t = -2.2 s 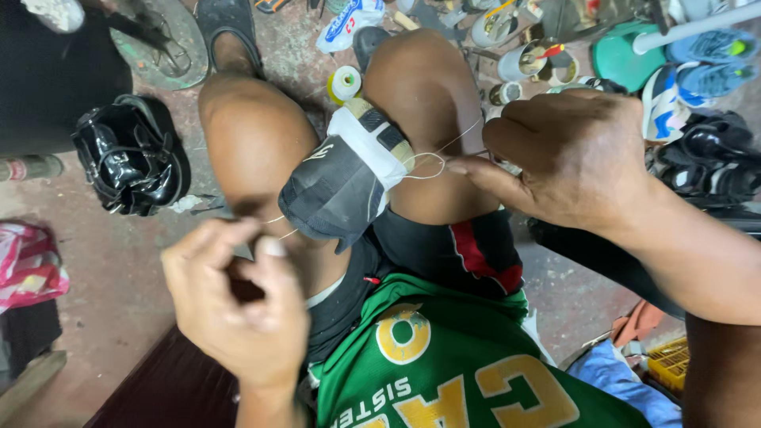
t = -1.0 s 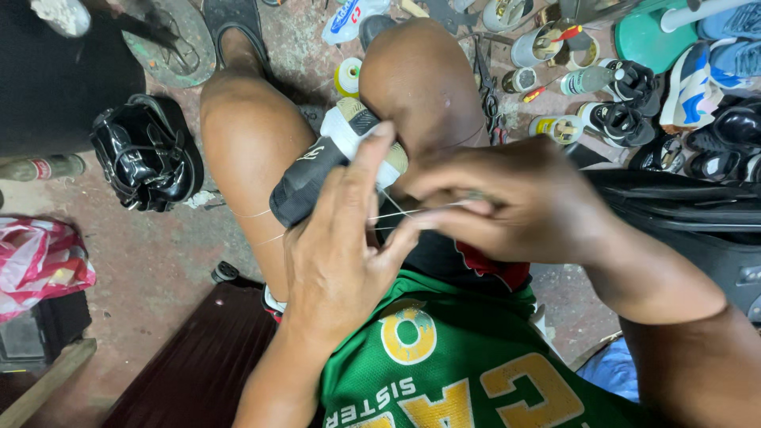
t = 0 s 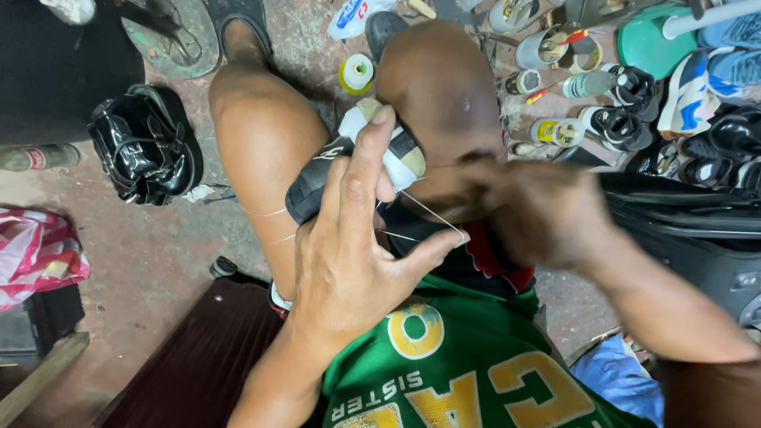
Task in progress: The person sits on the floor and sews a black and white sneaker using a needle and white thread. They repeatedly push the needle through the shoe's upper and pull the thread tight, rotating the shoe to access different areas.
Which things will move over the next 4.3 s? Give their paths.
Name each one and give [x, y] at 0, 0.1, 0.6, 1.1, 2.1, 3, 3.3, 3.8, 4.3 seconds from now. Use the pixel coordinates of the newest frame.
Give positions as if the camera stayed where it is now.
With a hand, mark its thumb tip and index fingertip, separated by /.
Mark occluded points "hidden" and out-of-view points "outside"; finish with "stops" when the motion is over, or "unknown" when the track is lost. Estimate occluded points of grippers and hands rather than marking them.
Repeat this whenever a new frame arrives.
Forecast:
black and white sneaker: [345, 160] [340, 161] [348, 181] [351, 184] [344, 191] [327, 183] [350, 176] [366, 160] [367, 167]
wooden-handled sewing awl: hidden hidden [469, 228] [444, 206] [425, 221] [417, 141] [561, 136] [519, 142] [518, 155]
white thread: [428, 212] [425, 211] [434, 202] [285, 233] hidden hidden [470, 116] [459, 129] [458, 137]
left hand: [459, 240]/[377, 103] [451, 246]/[384, 127] [278, 252]/[262, 284] [213, 240]/[192, 227] [332, 234]/[315, 236] [315, 238]/[305, 239] [350, 197]/[358, 166] [327, 142]/[356, 130] [340, 149]/[371, 134]
right hand: [508, 195]/[499, 190] [474, 212]/[461, 191] [413, 241]/[431, 164] [401, 232]/[422, 131] [371, 222]/[395, 231] [389, 147]/[403, 180] [600, 101]/[534, 90] [525, 156]/[514, 133] [521, 157]/[501, 138]

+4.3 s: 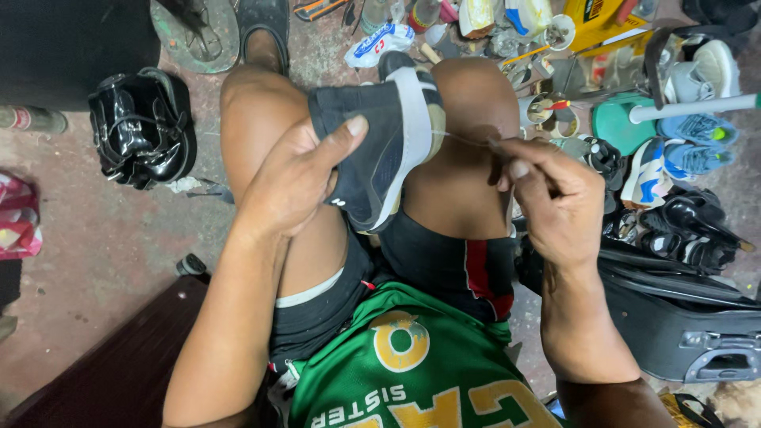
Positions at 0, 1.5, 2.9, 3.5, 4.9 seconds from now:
black and white sneaker: [380, 145] [411, 167] [392, 186] [390, 192] [391, 195]
wooden-handled sewing awl: [511, 160] [552, 132] [519, 138] [519, 146] [513, 158]
white thread: [461, 138] [419, 253] [449, 244] [447, 248] hidden
left hand: [360, 122]/[387, 118] [312, 243]/[315, 243] [379, 273]/[368, 266] [388, 274]/[379, 268] [413, 227]/[407, 193]
right hand: [513, 163]/[499, 144] [545, 155]/[517, 122] [498, 156]/[477, 131] [503, 172]/[480, 141] [485, 175]/[482, 139]

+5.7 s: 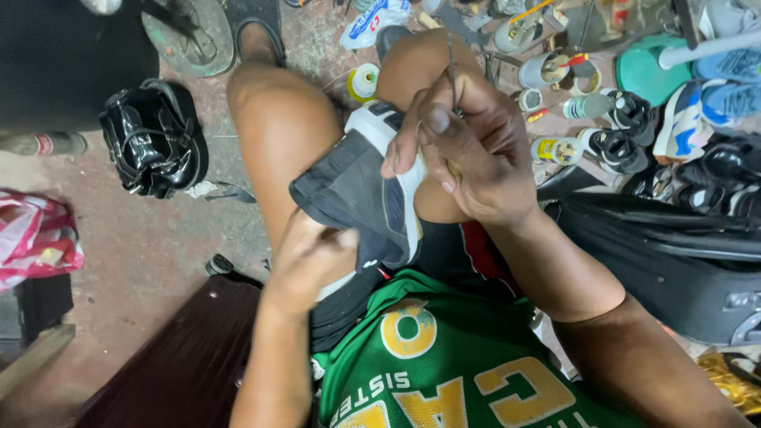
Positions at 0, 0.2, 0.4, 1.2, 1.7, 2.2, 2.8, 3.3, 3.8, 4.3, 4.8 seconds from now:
black and white sneaker: [360, 190] [347, 193] [333, 189] [295, 202] [311, 196] [378, 143] [369, 140] [373, 135] [381, 132] [376, 131] [373, 148]
wooden-handled sewing awl: [455, 105] [435, 98] [426, 109] [286, 120] hidden hidden [480, 189] [490, 184] [473, 165] [469, 165] [434, 147]
left hand: [361, 230]/[373, 184] [332, 239]/[351, 193] [309, 239]/[326, 223] [291, 204]/[280, 219] [298, 222]/[289, 208] [363, 178]/[365, 161] [358, 160]/[363, 145] [362, 151]/[364, 141] [371, 153]/[375, 135] [369, 157]/[366, 140] [384, 179]/[379, 164]
right hand: [445, 110]/[437, 136] [420, 103]/[416, 136] [408, 111]/[414, 140] [257, 124]/[290, 128] [353, 82]/[367, 118] [554, 134]/[540, 120] [459, 181]/[434, 150] [469, 177]/[447, 143] [474, 172]/[454, 136] [472, 173]/[452, 140] [461, 183]/[442, 153]

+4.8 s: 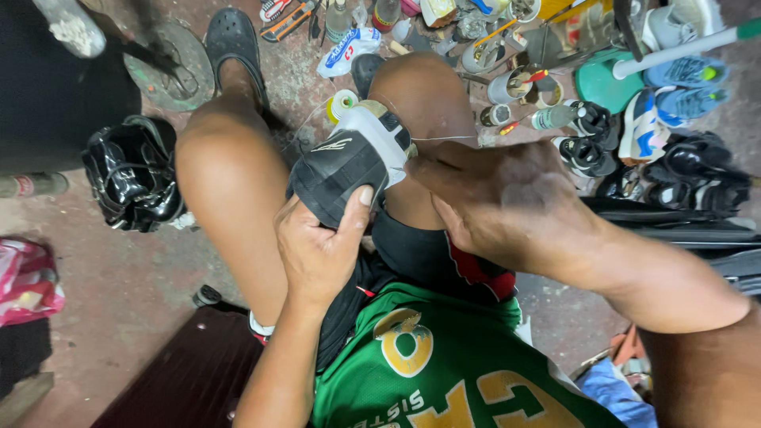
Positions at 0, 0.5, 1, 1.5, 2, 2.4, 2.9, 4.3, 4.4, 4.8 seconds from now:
black and white sneaker: [351, 164] [357, 155] [355, 151] [397, 155] [401, 152] [383, 162] [371, 163] [362, 163] [354, 169] [342, 166]
wooden-handled sewing awl: [407, 159] [374, 145] [425, 148] [473, 150] [469, 161] hidden hidden [468, 145] [468, 148] [466, 160]
white thread: [442, 139] [407, 152] [366, 166] [320, 182] [375, 205] hidden hidden [435, 149] [432, 153] [412, 168]
left hand: [363, 193]/[358, 179] [338, 189]/[332, 168] [330, 210]/[324, 186] [173, 274]/[178, 263] [339, 239]/[333, 231] [341, 217]/[349, 222] [347, 191]/[354, 180] [323, 230]/[338, 198] [299, 234]/[302, 207] [409, 200]/[396, 185]
right hand: [434, 190]/[414, 163] [372, 202]/[389, 176] [382, 179]/[391, 169] [471, 156]/[477, 149] [464, 168]/[472, 158] [430, 186]/[428, 173] [411, 193]/[401, 184] [448, 157]/[500, 136] [454, 160]/[502, 141] [437, 171]/[498, 163]

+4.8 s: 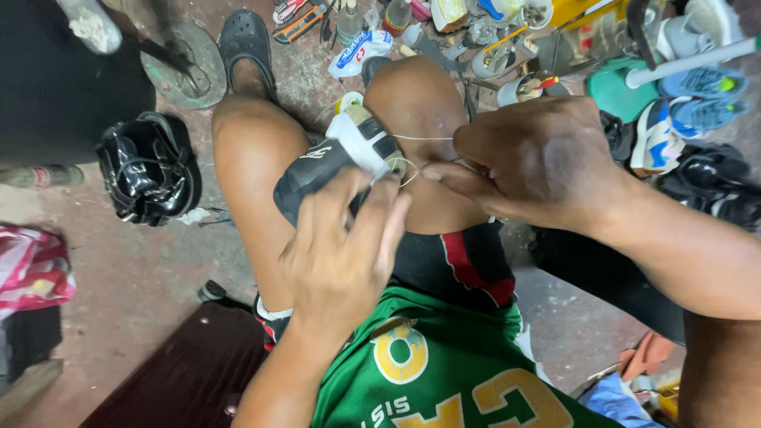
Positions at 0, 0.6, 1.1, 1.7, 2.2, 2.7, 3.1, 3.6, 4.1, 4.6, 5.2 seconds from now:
black and white sneaker: [333, 164] [333, 164] [333, 164] [332, 166] [330, 161] [337, 165] [337, 173] [361, 165] [372, 158] [375, 154] [363, 154]
wooden-handled sewing awl: [458, 164] [474, 153] hidden hidden hidden hidden hidden [442, 158] [474, 128] [456, 134] [457, 146]
white thread: [408, 170] [423, 127] [478, 136] [401, 179] [391, 157] [387, 184] [401, 187] [434, 167] [459, 142] [268, 179] [241, 180]
left hand: [399, 202]/[385, 186] [347, 191]/[333, 158] [339, 169]/[338, 131] [381, 178]/[386, 100] [389, 216]/[330, 75] [409, 217]/[338, 61] [386, 205]/[341, 89] [339, 193]/[347, 175] [345, 171]/[315, 194] [193, 198]/[193, 195] [369, 149]/[374, 124]
right hand: [428, 174]/[491, 167] [462, 152]/[468, 140] [571, 74]/[586, 44] [437, 206]/[444, 190] [445, 117]/[452, 109] unknown

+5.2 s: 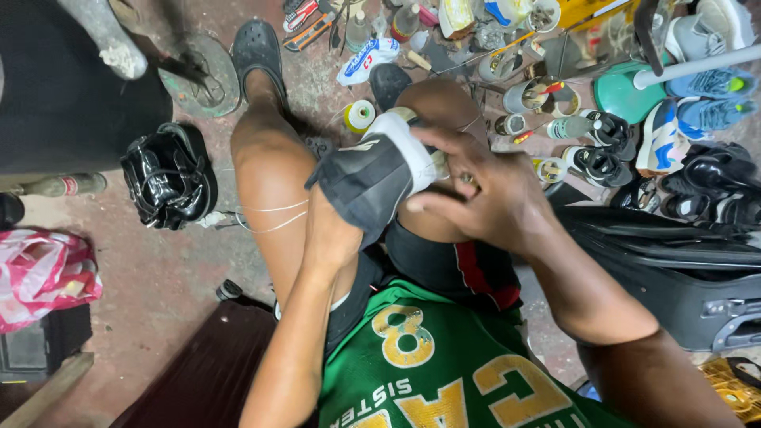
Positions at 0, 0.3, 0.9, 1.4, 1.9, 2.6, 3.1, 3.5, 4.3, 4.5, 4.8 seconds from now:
black and white sneaker: [375, 172] [370, 173] [365, 178] [343, 158] [352, 177] [385, 176] [390, 199] [384, 198] [374, 186] [380, 196] [380, 191]
wooden-handled sewing awl: [465, 182] [449, 180] [413, 175] [377, 170] [444, 152] [491, 193] [518, 217] [497, 192] [459, 145] [513, 176] hidden
white thread: [274, 218] [275, 214] [271, 215] [271, 205] [277, 210] [246, 216] [262, 217] [319, 202] [422, 176] [448, 169] [461, 183]
left hand: [386, 186]/[390, 163] [371, 187]/[368, 168] [365, 193]/[372, 171] [372, 174]/[372, 168] [348, 200]/[351, 161] [391, 207]/[385, 184] [380, 254]/[389, 233] [386, 230]/[387, 218] [387, 219]/[380, 204] [367, 229]/[378, 199] [365, 221]/[373, 195]
right hand: [420, 210]/[431, 127] [447, 213]/[449, 117] [434, 173]/[443, 187] [356, 155]/[384, 169] [438, 108]/[437, 141] [632, 149]/[607, 141] [481, 215]/[482, 215] [442, 197]/[443, 212] [448, 153]/[444, 177] [531, 139]/[491, 150] [523, 176]/[499, 165]

